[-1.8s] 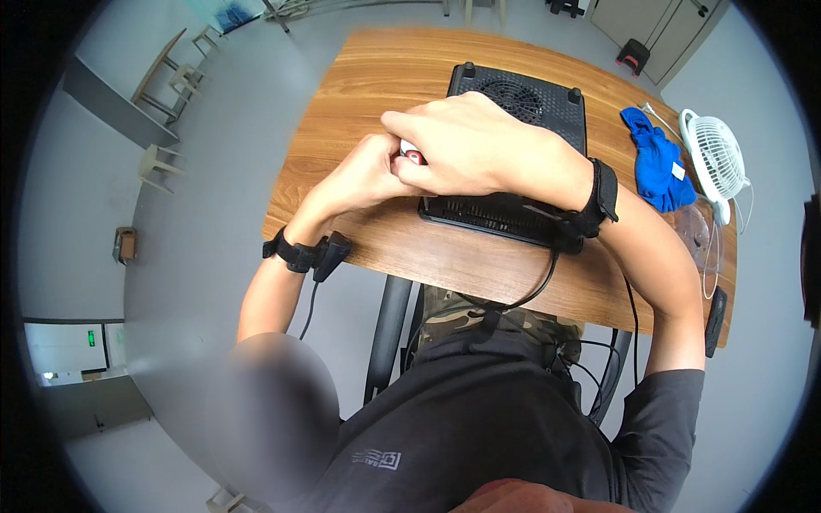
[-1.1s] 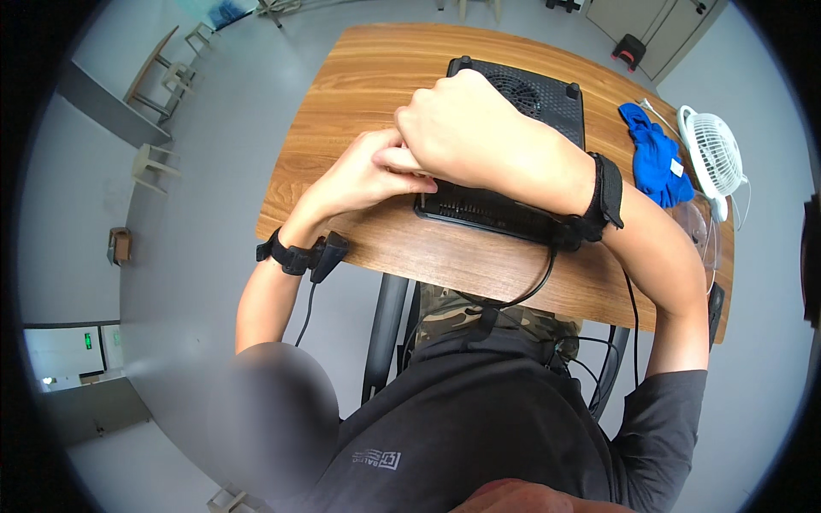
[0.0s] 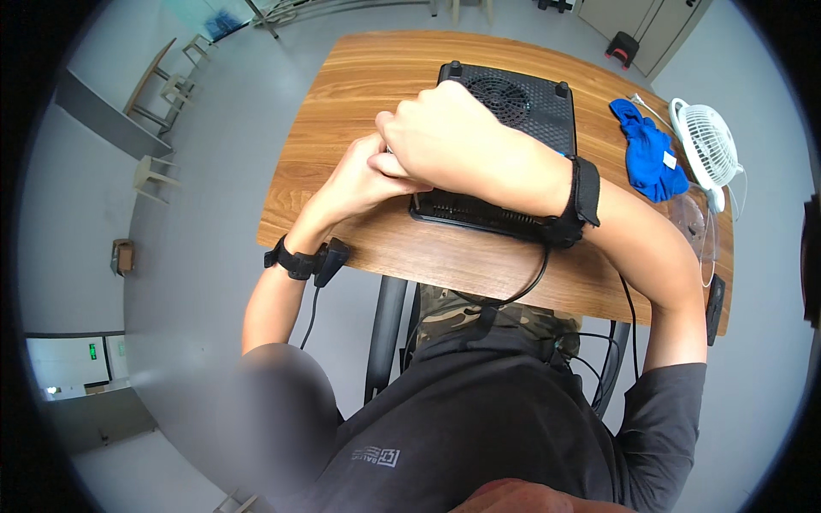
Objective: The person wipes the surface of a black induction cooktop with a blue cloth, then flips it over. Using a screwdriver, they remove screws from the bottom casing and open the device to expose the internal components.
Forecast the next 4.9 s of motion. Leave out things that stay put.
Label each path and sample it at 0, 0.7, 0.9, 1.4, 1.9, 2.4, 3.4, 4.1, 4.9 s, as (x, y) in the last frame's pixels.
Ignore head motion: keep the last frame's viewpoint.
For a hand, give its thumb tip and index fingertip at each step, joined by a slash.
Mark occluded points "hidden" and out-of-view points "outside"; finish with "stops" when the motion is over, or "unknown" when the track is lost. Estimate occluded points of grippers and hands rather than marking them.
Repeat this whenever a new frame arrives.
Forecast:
red and white screwdriver: (397, 157) (395, 160) (393, 156) (387, 161) (390, 167) (385, 168) (387, 152) (381, 152) (389, 146)
left hand: (425, 188)/(418, 159) (424, 184)/(419, 161) (417, 182)/(416, 165) (409, 187)/(406, 163) (410, 182)/(406, 159) (407, 191)/(402, 170) (413, 195)/(412, 172) (414, 187)/(401, 165) (404, 207)/(404, 191)
right hand: (393, 156)/(398, 138) (388, 163)/(394, 140) (387, 163)/(401, 139) (382, 171)/(391, 146) (383, 175)/(386, 143) (391, 180)/(400, 145) (380, 167)/(399, 131) (380, 165)/(395, 135) (386, 162)/(401, 132)

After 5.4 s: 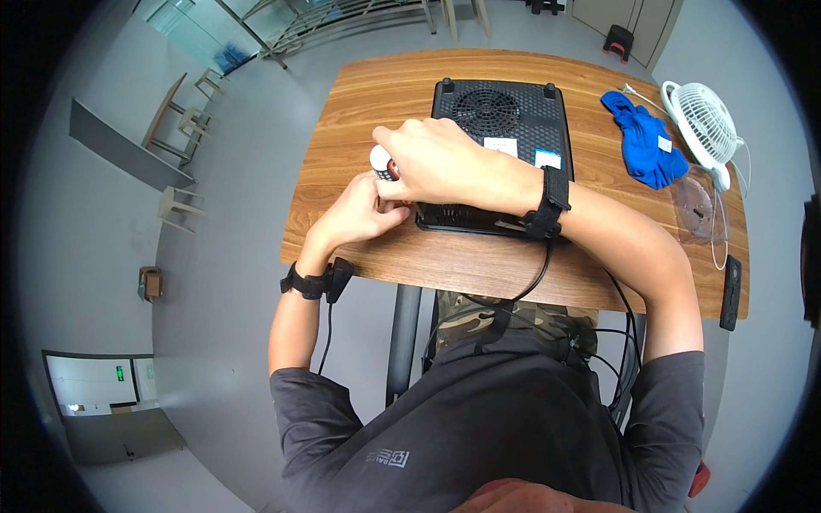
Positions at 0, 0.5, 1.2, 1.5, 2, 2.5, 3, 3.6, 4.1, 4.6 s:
red and white screwdriver: (387, 168) (384, 169) (386, 169) (385, 165) (394, 157) (396, 154) (398, 155) (406, 139) (424, 118) (454, 36)
left hand: (405, 213)/(404, 204) (405, 202)/(397, 181) (405, 198)/(398, 181) (402, 206)/(395, 191) (417, 222)/(414, 212) (416, 221)/(413, 217) (417, 224)/(413, 222) (373, 195)/(369, 192) (367, 194)/(365, 190) (413, 100)/(415, 93)
right hand: (384, 182)/(397, 154) (373, 189)/(391, 156) (380, 182)/(393, 153) (374, 176)/(390, 146) (385, 165)/(398, 139) (383, 162)/(404, 138) (383, 162)/(405, 138) (389, 146)/(413, 122) (404, 122)/(426, 99) (435, 30)/(459, 20)

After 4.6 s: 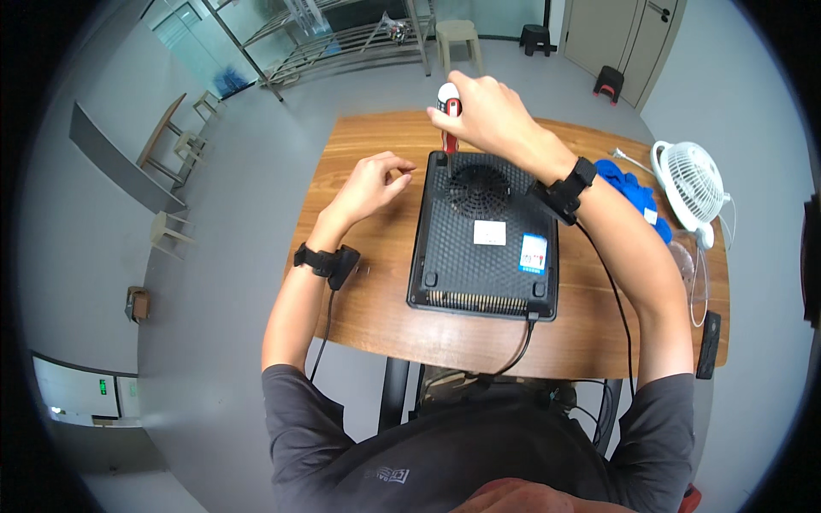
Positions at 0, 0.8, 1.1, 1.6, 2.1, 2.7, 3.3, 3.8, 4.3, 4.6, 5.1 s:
red and white screwdriver: (452, 118) (435, 109) (434, 110) (432, 111) (439, 104) (432, 105) (438, 108) (441, 115) (436, 116) stops
left hand: (407, 177)/(408, 169) (433, 132)/(431, 130) (433, 134)/(430, 132) (440, 137)/(428, 134) (440, 127)/(440, 121) (440, 124)/(434, 120) (448, 129)/(441, 122) (446, 128)/(443, 125) (445, 125)/(437, 119) (449, 128)/(439, 122) (445, 132)/(440, 122)
right hand: (432, 112)/(457, 98) (416, 108)/(437, 94) (414, 109)/(437, 98) (415, 111)/(440, 102) (420, 111)/(443, 102) (421, 104)/(440, 95) (426, 103)/(445, 94) (429, 102)/(445, 93) (425, 100)/(444, 94) stops

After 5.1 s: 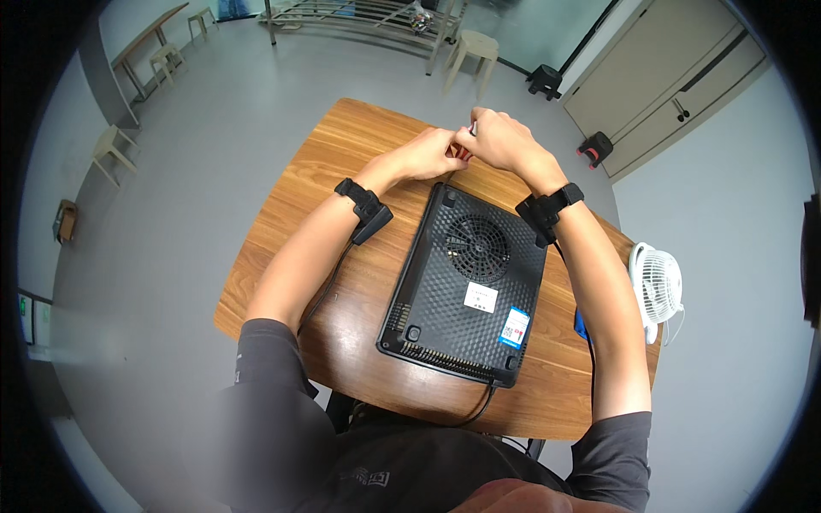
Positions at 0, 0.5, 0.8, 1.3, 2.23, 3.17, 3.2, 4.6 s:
right hand: (463, 133)/(479, 134) (465, 131)/(482, 130) (470, 128)/(488, 128) (463, 125)/(472, 116) (465, 127)/(478, 124) stops

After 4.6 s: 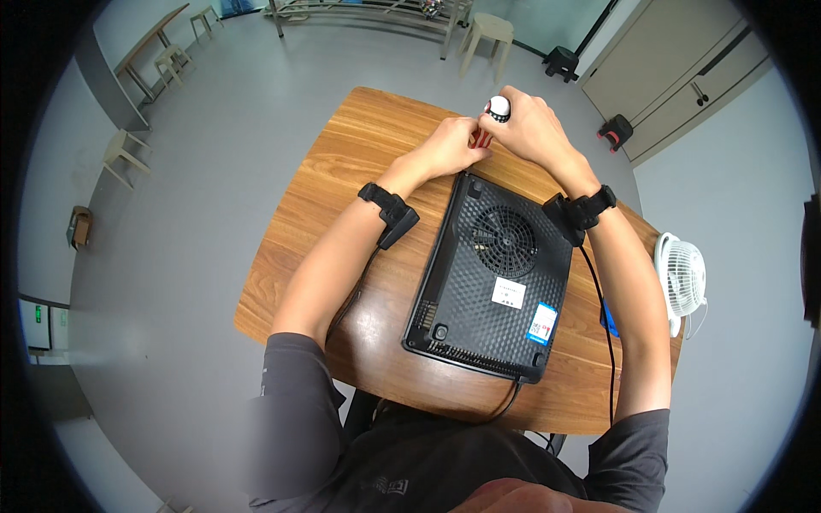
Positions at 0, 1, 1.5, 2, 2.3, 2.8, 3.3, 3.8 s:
red and white screwdriver: (489, 126) (483, 121) (483, 122) (485, 127) (488, 123) (494, 116) (484, 132) (459, 154)
small metal screw: hidden hidden hidden hidden hidden hidden (446, 186) (417, 206)
left hand: (490, 155)/(478, 142) (490, 145)/(473, 130) (489, 148)/(472, 130) (480, 152)/(474, 141) (488, 147)/(475, 132) (462, 166)/(460, 147) (441, 191)/(436, 182) (415, 211)/(408, 204)
right hand: (485, 119)/(502, 112) (476, 120)/(495, 116) (475, 123)/(494, 116) (482, 124)/(498, 114) (480, 128)/(499, 118) (490, 112)/(508, 106) (477, 131)/(493, 121) (456, 151)/(467, 140)

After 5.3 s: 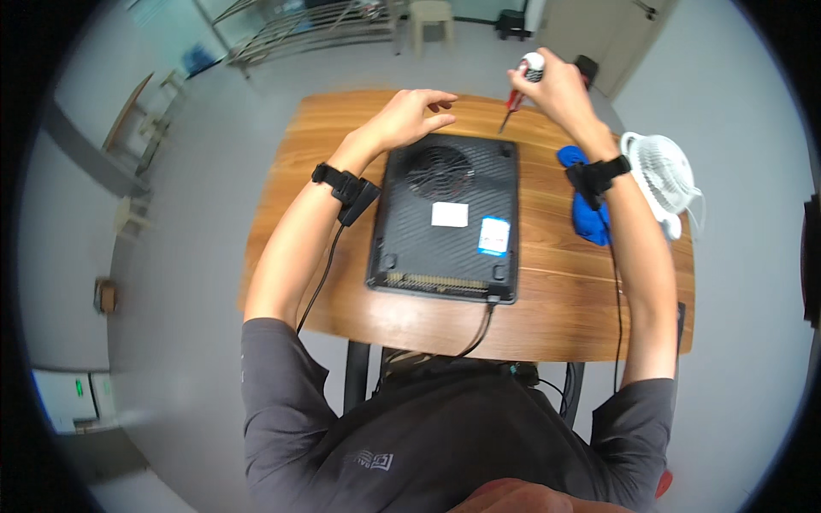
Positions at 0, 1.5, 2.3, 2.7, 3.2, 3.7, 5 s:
red and white screwdriver: (522, 87) (526, 103) (515, 107) (517, 107) (520, 101) (506, 98) hidden
left hand: (449, 119)/(449, 99) (520, 120)/(518, 117) (510, 126)/(503, 116) (513, 128)/(506, 116) stops
right hand: (511, 73)/(530, 71) (517, 98)/(531, 95) (503, 108)/(521, 95) (506, 107)/(522, 100) (511, 103)/(528, 100) (508, 96)/(512, 90) (503, 99)/(518, 101)

